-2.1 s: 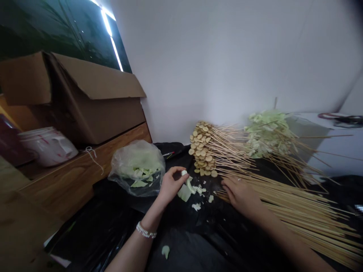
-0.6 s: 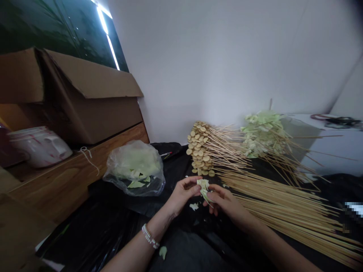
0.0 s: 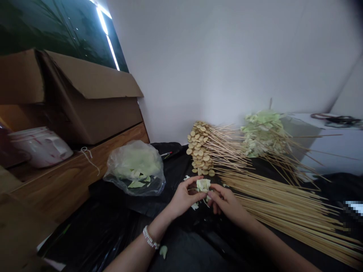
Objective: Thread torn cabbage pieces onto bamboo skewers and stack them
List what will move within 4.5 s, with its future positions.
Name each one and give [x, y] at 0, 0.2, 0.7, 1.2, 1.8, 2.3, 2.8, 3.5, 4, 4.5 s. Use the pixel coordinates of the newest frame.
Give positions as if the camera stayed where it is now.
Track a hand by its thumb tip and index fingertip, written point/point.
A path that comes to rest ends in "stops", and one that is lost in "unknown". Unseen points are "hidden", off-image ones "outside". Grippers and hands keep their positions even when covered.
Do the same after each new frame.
whitish cabbage piece: [205, 186] [207, 186] [211, 179] [202, 183] [197, 179] [198, 180] stops
bamboo skewer: hidden hidden hidden hidden hidden hidden [219, 189] [211, 185] stops
left hand: [207, 195]/[204, 178] [202, 190]/[203, 176] [187, 182]/[192, 176] [192, 178]/[194, 178] [194, 179]/[193, 176] [196, 181]/[195, 178] [196, 180]/[195, 178] [197, 181]/[195, 178] [197, 181]/[195, 177] [201, 184]/[198, 179]
right hand: [208, 191]/[203, 188] [211, 187]/[208, 182] [215, 183]/[212, 184] [214, 193]/[206, 187] [225, 189]/[224, 191] [231, 190]/[230, 194] [227, 190]/[226, 191] [218, 192]/[210, 185] stops

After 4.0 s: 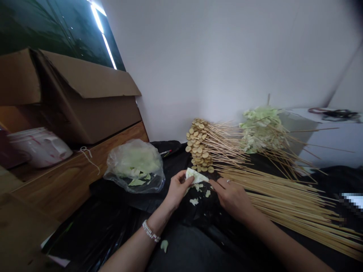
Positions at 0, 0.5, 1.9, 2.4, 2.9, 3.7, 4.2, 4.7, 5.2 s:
whitish cabbage piece: [197, 177] [199, 178] [199, 180] [195, 178] [196, 179] [195, 177] [200, 180] [202, 171] [202, 172]
left hand: [196, 177]/[194, 174] [200, 180]/[197, 175] [197, 177]/[195, 175] [191, 173]/[192, 169] [193, 174]/[195, 170] [191, 172]/[194, 168] [198, 178]/[200, 174] [187, 177]/[187, 173] [180, 183]/[185, 173]
right hand: [217, 188]/[209, 181] [217, 190]/[209, 182] [214, 192]/[206, 187] [215, 190]/[207, 190] [213, 191]/[209, 197] [215, 191]/[209, 193] [212, 190]/[206, 192] [218, 182]/[214, 183] [218, 183]/[213, 183]

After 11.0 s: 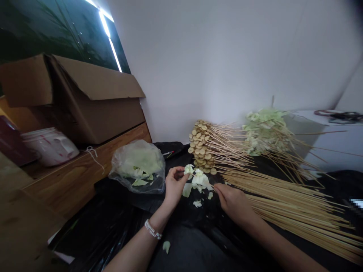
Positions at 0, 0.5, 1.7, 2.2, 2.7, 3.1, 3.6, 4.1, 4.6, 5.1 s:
whitish cabbage piece: [201, 180] [201, 179] [226, 134] [283, 86] [284, 111] stops
crinkled pale green cabbage piece: [189, 171] [193, 173] [221, 129] [278, 83] [278, 109] hidden hidden hidden hidden hidden
bamboo skewer: [213, 187] [212, 186] [243, 148] [293, 97] [293, 112] hidden hidden hidden hidden hidden
flat light green cabbage piece: [187, 190] [187, 190] [187, 190] [187, 190] [187, 190] [187, 190] [187, 190] [187, 190] [187, 190] [187, 180]
bamboo skewer: hidden hidden hidden hidden hidden hidden hidden hidden [231, 176] [214, 181]
left hand: [189, 174]/[185, 171] [191, 174]/[188, 172] [186, 169]/[185, 168] [188, 170]/[186, 170] [186, 170]/[184, 169] [187, 171]/[186, 170] [185, 171]/[185, 169] [185, 179]/[187, 179] [186, 185]/[185, 183] [186, 174]/[185, 173]
right hand: [216, 189]/[214, 192] [216, 188]/[213, 190] [250, 157]/[246, 153] [305, 109]/[299, 105] [289, 109]/[291, 109] [292, 112]/[281, 109] [243, 175]/[241, 179] [245, 183]/[246, 188] [240, 181]/[236, 182] [227, 187]/[224, 189]

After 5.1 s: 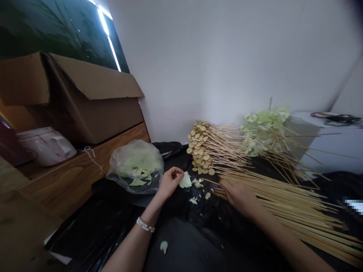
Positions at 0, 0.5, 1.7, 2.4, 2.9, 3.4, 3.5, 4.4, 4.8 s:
flat light green cabbage piece: [185, 181] [192, 178] [202, 187] [202, 215] [197, 181] [197, 182] [197, 183] [198, 187] [188, 178]
bamboo skewer: [212, 181] [209, 180] hidden hidden [202, 208] [199, 207] [202, 201] [204, 187] [205, 181]
left hand: [184, 174]/[183, 174] [193, 179]/[189, 178] [204, 188]/[202, 187] [200, 218]/[202, 207] [202, 185]/[202, 183] [201, 183]/[200, 185] [203, 185]/[202, 186] [207, 194]/[203, 190] [195, 180]/[194, 179]
right hand: [224, 187]/[222, 189] [223, 188]/[216, 184] [205, 185]/[211, 192] [206, 215]/[211, 219] [208, 190]/[205, 190] [209, 191]/[206, 192] [209, 190]/[207, 193] [211, 191]/[202, 175] [214, 187]/[210, 185]

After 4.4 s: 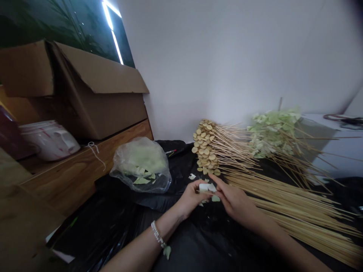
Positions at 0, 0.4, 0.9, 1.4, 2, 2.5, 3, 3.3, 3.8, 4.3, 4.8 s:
flat light green cabbage piece: [206, 187] [196, 178] [194, 178] [194, 181] [206, 191] [189, 175] [193, 174] [196, 175] [199, 178] [199, 179] [203, 179]
left hand: [216, 196]/[211, 191] [203, 181]/[200, 179] [202, 179]/[197, 179] [202, 182]/[198, 184] [212, 193]/[211, 193] [195, 177]/[190, 169] [197, 177]/[192, 172] [200, 179]/[194, 176] [199, 182]/[199, 180] [200, 184]/[202, 181] [201, 185]/[204, 182]
right hand: [219, 192]/[209, 175] [223, 188]/[219, 186] [225, 195]/[215, 185] [224, 198]/[214, 189] [221, 199]/[214, 197] [224, 188]/[218, 181] [221, 196]/[212, 185] [223, 196]/[212, 185] [225, 198]/[214, 186] [223, 199]/[212, 191] [223, 197]/[212, 190]

